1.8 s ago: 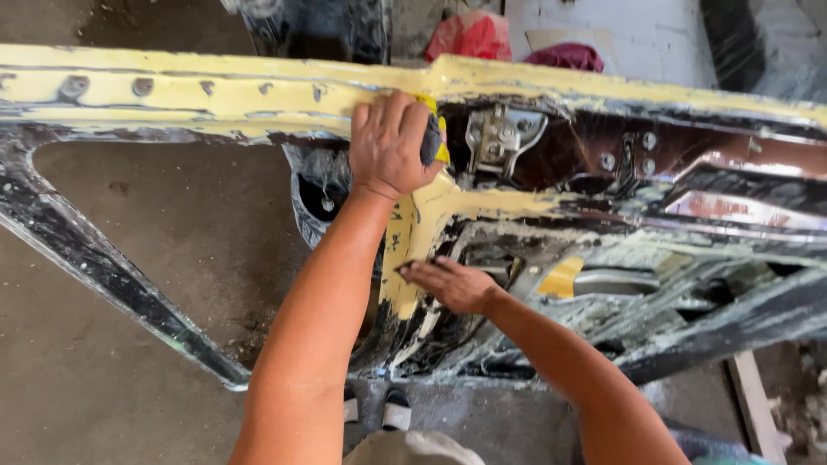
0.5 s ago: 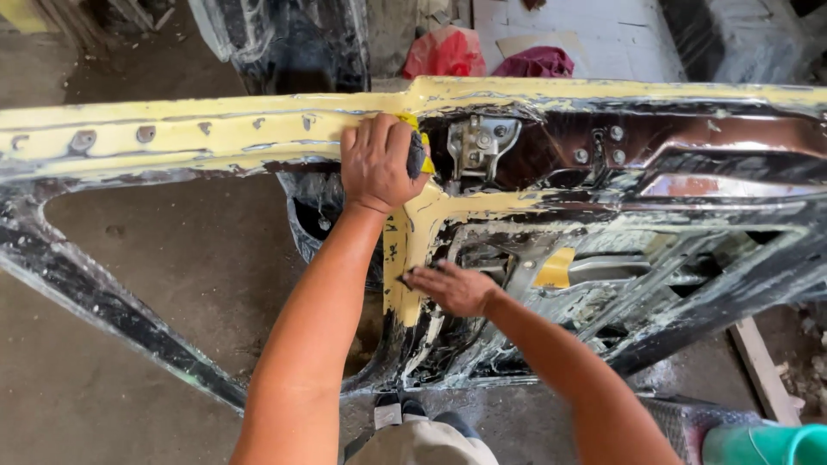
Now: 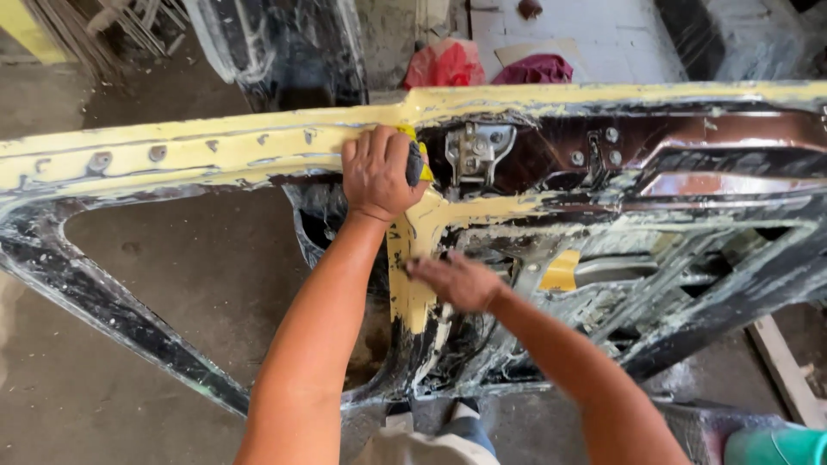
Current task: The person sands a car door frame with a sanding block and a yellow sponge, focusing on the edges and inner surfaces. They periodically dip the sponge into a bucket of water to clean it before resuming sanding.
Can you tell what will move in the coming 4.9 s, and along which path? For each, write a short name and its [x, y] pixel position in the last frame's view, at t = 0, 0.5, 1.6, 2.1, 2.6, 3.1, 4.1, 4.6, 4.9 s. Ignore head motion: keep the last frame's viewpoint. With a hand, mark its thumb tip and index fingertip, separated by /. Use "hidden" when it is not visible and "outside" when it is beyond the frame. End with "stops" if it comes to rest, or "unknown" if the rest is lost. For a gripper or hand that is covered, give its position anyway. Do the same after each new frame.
yellow and gray sponge cloth: [416, 158] [445, 191] [419, 242] [396, 258] [450, 282] [627, 312] outside outside outside
gray sandpaper piece: [408, 267] hidden hidden [434, 253] [489, 283] [653, 326] outside outside [759, 460]
left hand: [425, 171]/[412, 145] [467, 213]/[451, 205] [441, 251]/[430, 243] [413, 247]/[402, 250] [438, 266]/[440, 263] [609, 287]/[625, 291] outside outside [759, 452]/[753, 453]
right hand: [434, 295]/[411, 272] [428, 290]/[409, 265] [442, 280]/[422, 280] [432, 259]/[429, 237] [481, 282]/[483, 278] [659, 326]/[656, 324] outside outside outside

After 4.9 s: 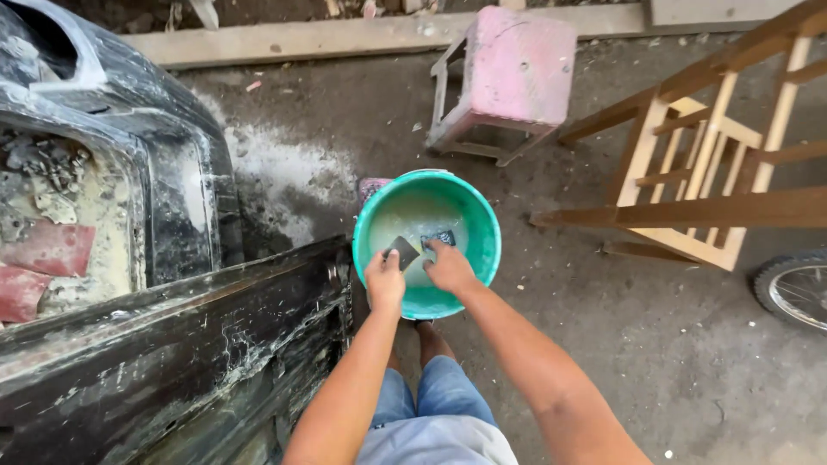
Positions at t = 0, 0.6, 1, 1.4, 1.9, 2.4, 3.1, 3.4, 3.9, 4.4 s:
yellow and gray sponge cloth: [423, 280] [420, 266] [430, 237] [430, 266] [444, 248] [428, 246] [439, 247] [439, 235] [196, 283] outside
gray sandpaper piece: [402, 253] [402, 258] [406, 248] [407, 249] [417, 243] [406, 241] [424, 236] [349, 265] [87, 365] outside
black sanding block: [441, 240] [455, 223] [455, 223] [455, 223] [455, 223] [455, 223] [455, 223] [455, 223] hidden hidden
left hand: [393, 253]/[395, 253] [395, 256]/[399, 253] [396, 252]/[400, 250] [400, 248]/[403, 244] [415, 245]/[414, 243] [396, 241]/[397, 241] [414, 240]/[416, 236] [430, 231]/[432, 232] [102, 371]/[125, 361] outside
right hand: [429, 259]/[431, 241] [432, 275]/[432, 274] [437, 263]/[434, 249] [434, 274]/[435, 269] [439, 252]/[450, 237] [435, 257]/[434, 251] [450, 238]/[441, 235] [458, 220]/[432, 225] [195, 256]/[184, 257] unknown

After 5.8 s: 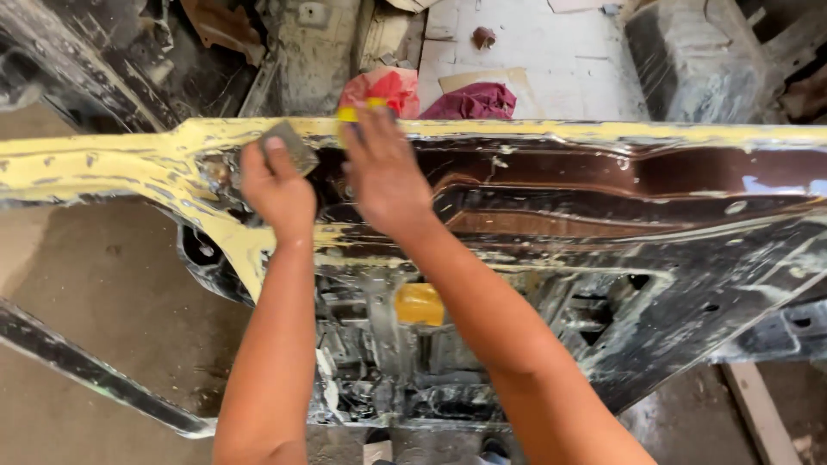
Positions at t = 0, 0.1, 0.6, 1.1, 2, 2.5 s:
yellow and gray sponge cloth: [362, 116] [289, 115] [486, 133] [223, 141] [341, 146] [525, 129]
gray sandpaper piece: [288, 150] [248, 142] [251, 122] [171, 140] [180, 156] [341, 141]
left hand: [287, 139]/[288, 137] [243, 133]/[251, 134] [244, 108]/[246, 103] [157, 133]/[162, 128] [164, 145]/[173, 138] [326, 125]/[333, 124]
right hand: [357, 163]/[355, 117] [301, 160]/[284, 115] [475, 162]/[466, 134] [258, 149]/[220, 110] [360, 167]/[344, 144] [529, 162]/[517, 140]

